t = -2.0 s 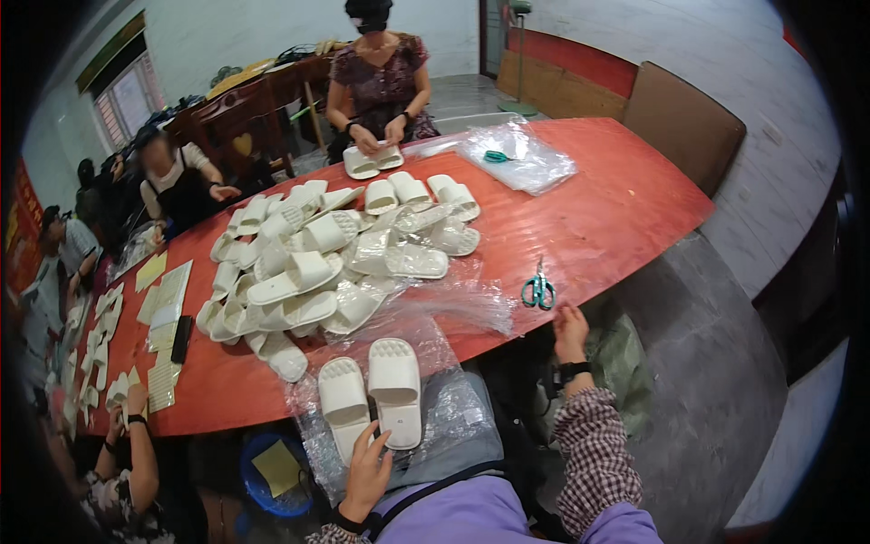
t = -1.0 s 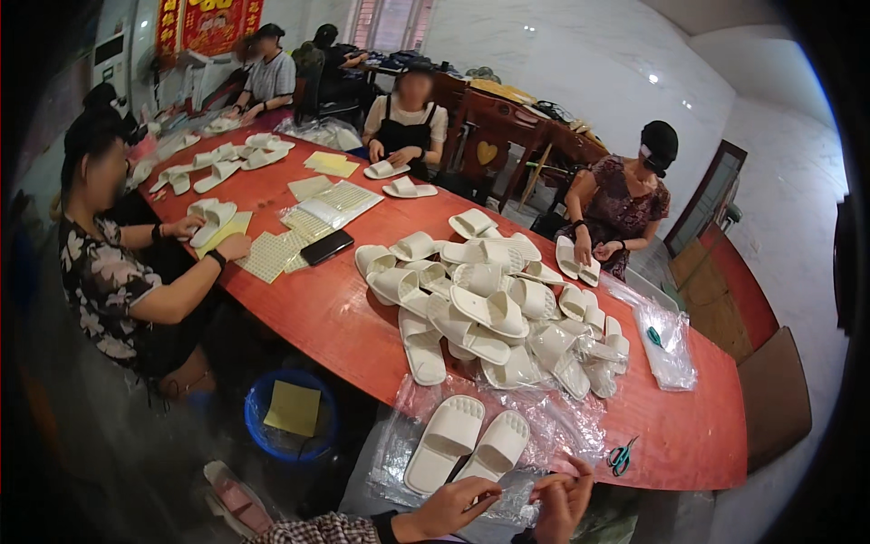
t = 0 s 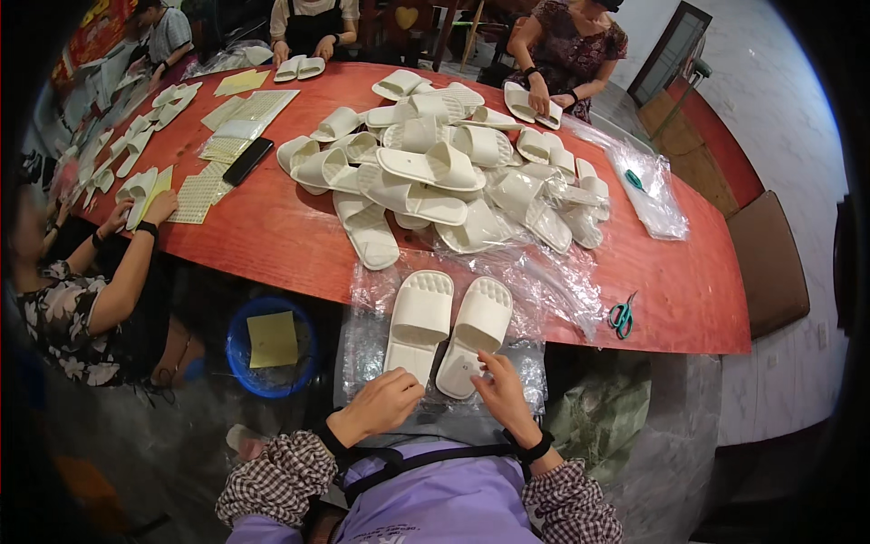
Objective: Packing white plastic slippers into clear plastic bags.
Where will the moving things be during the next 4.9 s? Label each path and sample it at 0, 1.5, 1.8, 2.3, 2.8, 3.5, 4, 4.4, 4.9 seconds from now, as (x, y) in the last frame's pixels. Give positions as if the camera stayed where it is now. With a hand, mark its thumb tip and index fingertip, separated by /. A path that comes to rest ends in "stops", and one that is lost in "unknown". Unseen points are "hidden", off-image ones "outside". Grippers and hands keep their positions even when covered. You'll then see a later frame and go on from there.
left hand: (417, 404)/(419, 398) (421, 353)/(418, 351) (416, 353)/(411, 353) (427, 351)/(426, 341) (440, 360)/(428, 338) (419, 323)/(423, 304) (452, 283)/(456, 272) (455, 279)/(458, 272) (453, 286)/(454, 283)
right hand: (475, 378)/(481, 354) (456, 370)/(481, 337) (506, 343)/(506, 329) (505, 283)/(509, 282) (433, 277)/(431, 273) (435, 271)/(433, 271) (469, 280)/(464, 279) (489, 269)/(486, 265) (471, 279)/(467, 276)

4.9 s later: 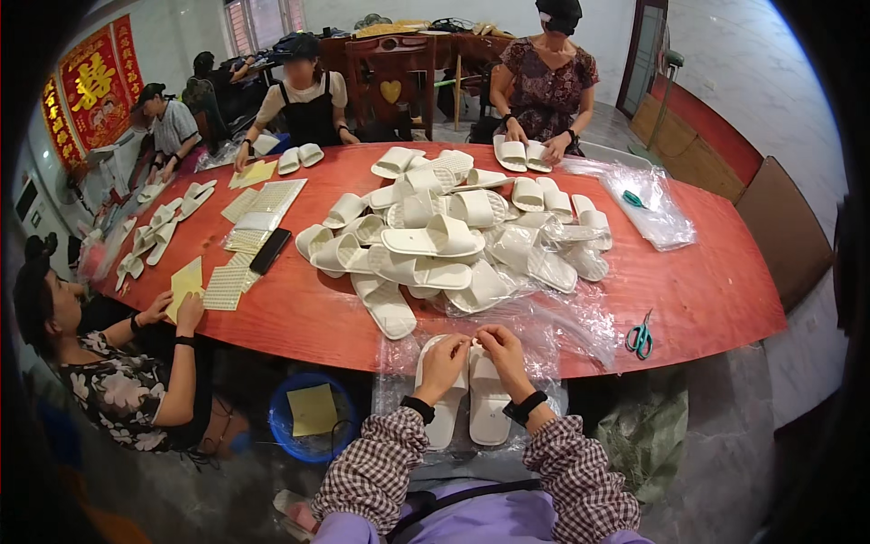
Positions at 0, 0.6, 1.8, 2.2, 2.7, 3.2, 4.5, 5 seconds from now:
white plastic slipper (left foot): (440, 392) (435, 390) (434, 394) (444, 392) (343, 364) (275, 321) (275, 321) hidden
white plastic slipper (right foot): (489, 392) (489, 392) (489, 392) (489, 392) (382, 340) (167, 281) stops
white plastic slipper (right foot): (432, 239) (432, 239) (432, 239) (432, 239) (432, 239) (432, 239) (426, 240) (435, 222)
left hand: (467, 343)/(468, 341) (462, 346)/(462, 340) (469, 342)/(467, 342) (462, 339)/(460, 341) (309, 271)/(311, 280) (433, 347)/(440, 329) (481, 391)/(479, 353) (486, 395)/(482, 356)
right hand: (483, 334)/(479, 332) (474, 337)/(471, 335) (476, 341)/(478, 341) (526, 345)/(523, 339) (525, 348)/(521, 342) (521, 346)/(518, 340) (468, 279)/(463, 264) (467, 233)/(466, 230)

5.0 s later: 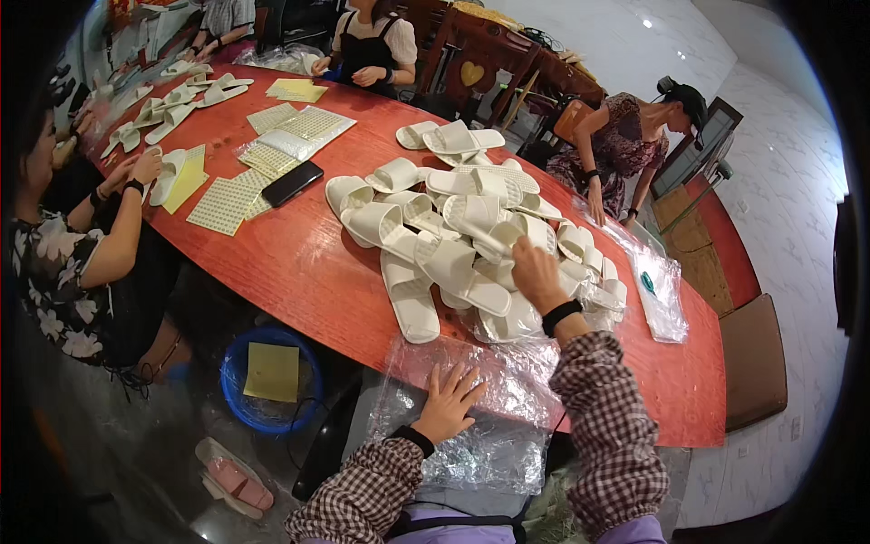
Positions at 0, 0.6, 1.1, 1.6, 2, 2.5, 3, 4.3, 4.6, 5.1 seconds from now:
white plastic slipper (right foot): (492, 234) (564, 168) (616, 389) (561, 434) (519, 425) (504, 419) stops
white plastic slipper (left foot): hidden (488, 279) (484, 365) (438, 401) (442, 406) (440, 407) (447, 403) stops
teal-handled scissors: (622, 412) (622, 412) (622, 412) (622, 412) (622, 412) (622, 412) (615, 408) (495, 479) (498, 490) (614, 427)
left hand: (473, 422)/(486, 384) (468, 416)/(482, 381) (471, 411)/(479, 379) (400, 397)/(431, 389) (420, 429)/(414, 381) (408, 427)/(427, 393) (465, 442)/(478, 425) (464, 447)/(463, 447) (461, 449)/(458, 449) (355, 443)/(358, 448)
right hand: (520, 259)/(519, 256) (600, 220)/(608, 205) (626, 401)/(634, 384) (578, 435)/(581, 418) (538, 438)/(536, 418) (536, 450)/(535, 434) (616, 416)/(618, 413) (481, 484)/(472, 473) (487, 490)/(484, 482) (610, 428)/(608, 423)

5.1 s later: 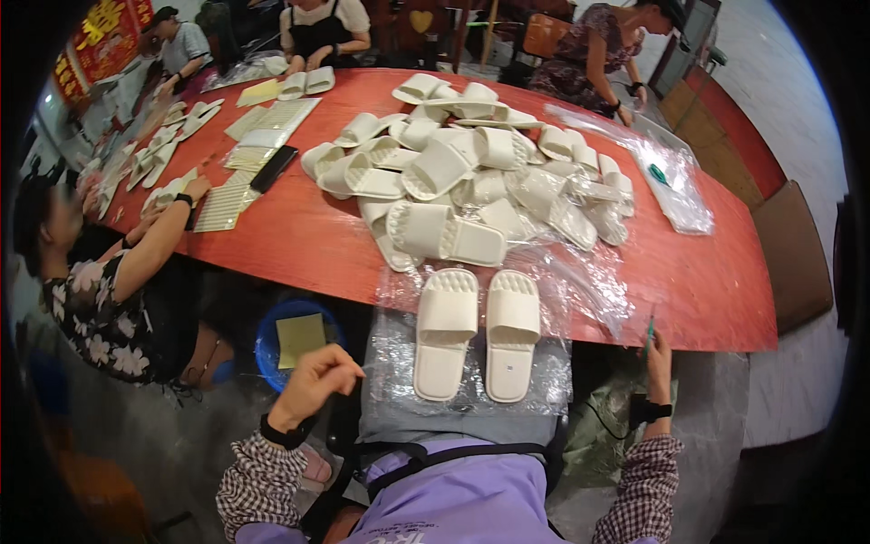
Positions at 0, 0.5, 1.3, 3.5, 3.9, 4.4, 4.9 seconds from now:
left hand: (346, 368)/(351, 372) (271, 345)/(275, 349) (344, 316)/(352, 303) (509, 345)/(511, 330) (498, 379)/(506, 365) (436, 438)/(444, 430) (443, 444)/(445, 434)
right hand: (647, 335)/(645, 330) (664, 326)/(665, 322) (641, 348)/(639, 343) unknown

